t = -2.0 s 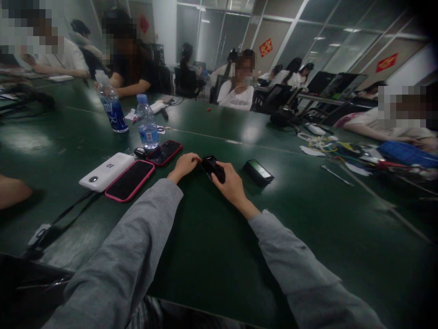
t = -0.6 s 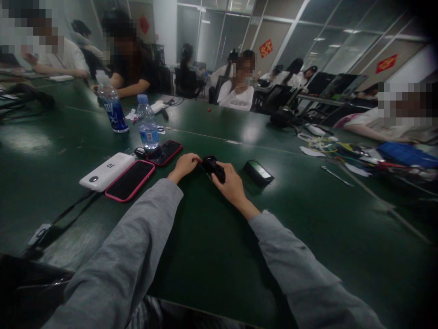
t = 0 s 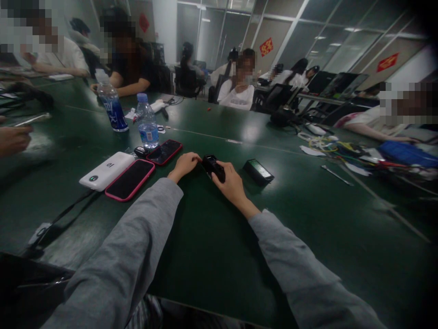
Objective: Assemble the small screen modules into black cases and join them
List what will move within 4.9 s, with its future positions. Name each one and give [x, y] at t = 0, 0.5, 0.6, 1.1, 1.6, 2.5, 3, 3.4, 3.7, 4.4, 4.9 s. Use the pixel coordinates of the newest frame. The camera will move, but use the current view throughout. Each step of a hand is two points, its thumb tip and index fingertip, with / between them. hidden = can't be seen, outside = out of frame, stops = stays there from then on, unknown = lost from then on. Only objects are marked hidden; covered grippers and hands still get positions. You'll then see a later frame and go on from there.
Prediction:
black plastic case: [259, 171] [259, 171] [259, 171] [259, 171] [259, 171] [259, 171] [259, 171] [260, 173] [256, 173] [248, 172] [269, 160]
left hand: [196, 159]/[201, 161] [196, 159]/[201, 161] [196, 159]/[201, 161] [196, 159]/[201, 161] [196, 159]/[201, 161] [199, 153]/[200, 151] [202, 153]/[201, 154] stops
right hand: [214, 174]/[217, 163] [214, 174]/[217, 163] [214, 174]/[217, 163] [214, 174]/[217, 163] [213, 174]/[216, 162] [207, 178]/[212, 162] [253, 174]/[267, 160] [258, 182]/[270, 171] [257, 183]/[263, 170] [247, 181]/[250, 166] [267, 173]/[279, 160]

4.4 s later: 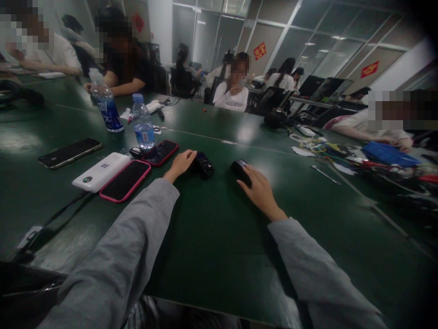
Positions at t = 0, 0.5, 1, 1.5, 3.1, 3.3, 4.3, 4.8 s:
black plastic case: [242, 172] [262, 160] [260, 173] [262, 172] [262, 172] [262, 172] hidden hidden
small screen module on green circuit board: hidden [243, 173] [243, 173] [241, 171] [425, 268] [425, 268] [425, 268] hidden
right hand: [241, 181]/[244, 166] [261, 173]/[271, 160] [266, 172]/[273, 161] [243, 180]/[245, 166] [312, 197]/[333, 183] [262, 177]/[273, 165] unknown

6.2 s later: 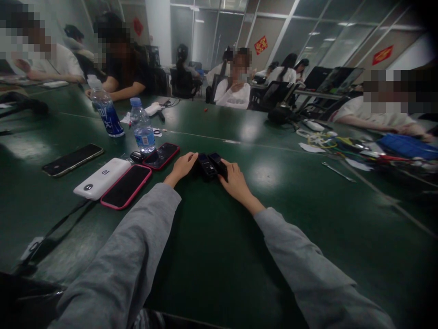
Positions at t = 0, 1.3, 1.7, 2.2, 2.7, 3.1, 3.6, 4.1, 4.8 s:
black plastic case: [207, 166] [207, 166] [207, 166] [207, 166] [209, 167] [207, 172] [206, 172] [222, 160] [217, 166]
black plastic case: [219, 165] [218, 166] [219, 166] [231, 162] stops
right hand: [220, 176]/[222, 160] [221, 175]/[222, 160] [221, 175]/[221, 160] [231, 168]/[238, 156] [209, 181]/[206, 166] [209, 184]/[205, 168] [208, 184]/[206, 168] [222, 169]/[227, 155] [221, 170]/[221, 157]

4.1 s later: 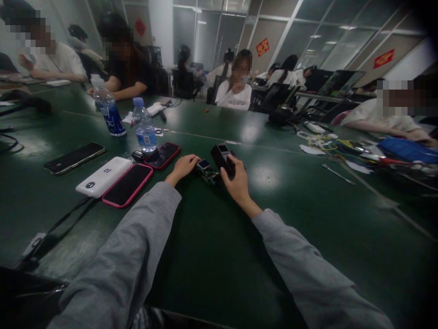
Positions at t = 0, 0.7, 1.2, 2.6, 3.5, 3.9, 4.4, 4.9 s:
black plastic case: [223, 160] [218, 166] [216, 165] [216, 165] [228, 238] hidden hidden hidden
small screen module on green circuit board: [207, 171] [207, 171] [206, 174] outside outside hidden hidden hidden
right hand: [224, 169]/[228, 155] [223, 170]/[223, 157] [211, 189]/[205, 170] [291, 209]/[297, 192] [236, 244]/[231, 219] unknown

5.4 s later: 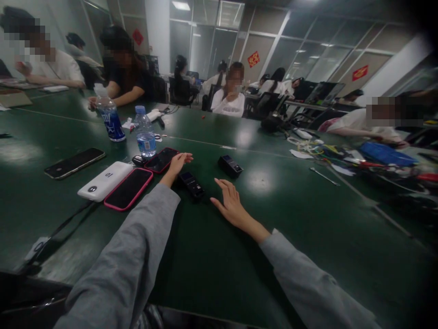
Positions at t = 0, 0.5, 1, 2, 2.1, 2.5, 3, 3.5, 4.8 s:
black plastic case: [192, 186] [198, 188] [200, 186] [200, 186] [200, 186] [200, 186] [200, 186] [200, 186] [273, 180]
black plastic case: [231, 166] [231, 166] [228, 166] [228, 157] [244, 148] [233, 170] [234, 167] [228, 172] [228, 173]
left hand: [188, 154]/[193, 156] [195, 162]/[198, 165] stops
right hand: [213, 198]/[216, 179] [206, 211]/[200, 194] [229, 178]/[232, 165] [232, 172]/[235, 157] [243, 166]/[251, 150] [234, 175]/[238, 164] [223, 181]/[219, 171] [229, 178]/[226, 167] [269, 183]/[274, 173]

